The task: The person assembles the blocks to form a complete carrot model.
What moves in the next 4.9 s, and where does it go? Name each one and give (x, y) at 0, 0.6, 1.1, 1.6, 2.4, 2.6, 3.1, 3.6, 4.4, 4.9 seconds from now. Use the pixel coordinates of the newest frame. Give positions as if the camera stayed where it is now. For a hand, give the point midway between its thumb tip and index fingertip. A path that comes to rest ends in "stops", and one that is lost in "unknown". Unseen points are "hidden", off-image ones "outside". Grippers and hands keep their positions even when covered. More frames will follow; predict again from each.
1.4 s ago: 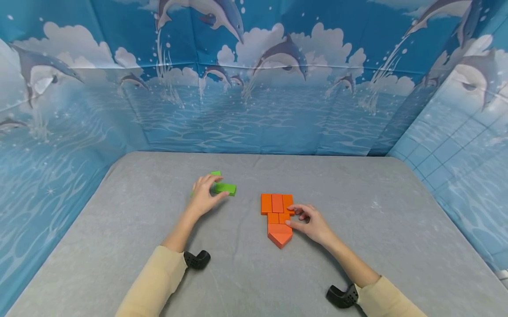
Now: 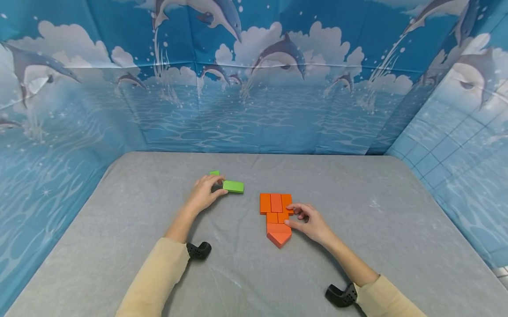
long green rectangular block: (233, 187) (266, 183) (274, 186) stops
left hand: (235, 186) (267, 182) (275, 185) (275, 183) (275, 186) (275, 187) (272, 182) (235, 177) (206, 192) (207, 194)

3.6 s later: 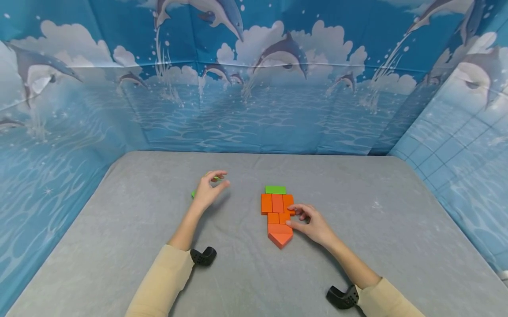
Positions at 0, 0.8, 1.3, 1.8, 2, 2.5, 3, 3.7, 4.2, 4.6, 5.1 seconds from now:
small green square block: (194, 195) (198, 194) (200, 195) (201, 195) (204, 193) (234, 176) (257, 177) (262, 181) stops
left hand: (236, 177) (207, 191) (208, 194) (208, 194) (212, 191) (241, 175) (264, 177) (268, 179) (268, 180) (268, 181) (254, 170)

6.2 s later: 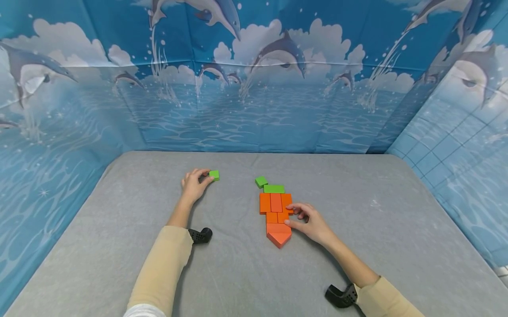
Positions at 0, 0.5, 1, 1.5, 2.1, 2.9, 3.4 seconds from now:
small green square block: (214, 175) (222, 172) (254, 168) (272, 173) (281, 179) (285, 180) (286, 182)
left hand: (220, 173) (228, 169) (260, 166) (279, 171) (289, 176) stops

